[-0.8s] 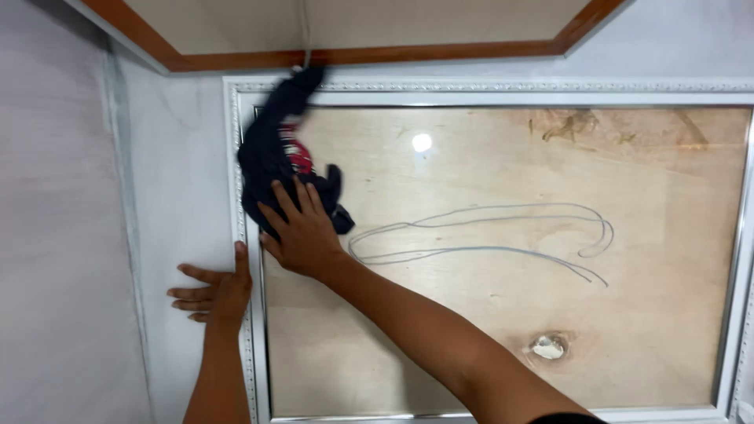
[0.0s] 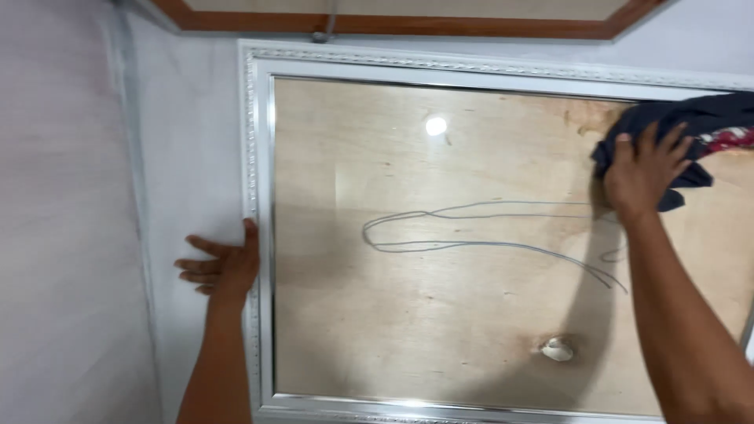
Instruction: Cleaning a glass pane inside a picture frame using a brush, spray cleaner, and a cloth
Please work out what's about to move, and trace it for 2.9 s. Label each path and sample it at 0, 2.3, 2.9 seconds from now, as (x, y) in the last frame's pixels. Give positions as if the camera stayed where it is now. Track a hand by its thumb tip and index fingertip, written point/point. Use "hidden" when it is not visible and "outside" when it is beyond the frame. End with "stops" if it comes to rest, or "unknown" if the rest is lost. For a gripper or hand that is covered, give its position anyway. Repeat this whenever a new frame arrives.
dark navy cloth with red and white print: (666, 141) (629, 346) outside
left hand: (250, 220)/(187, 243) (291, 423)/(248, 406) outside
right hand: (623, 139)/(652, 125) (615, 360)/(612, 344) outside

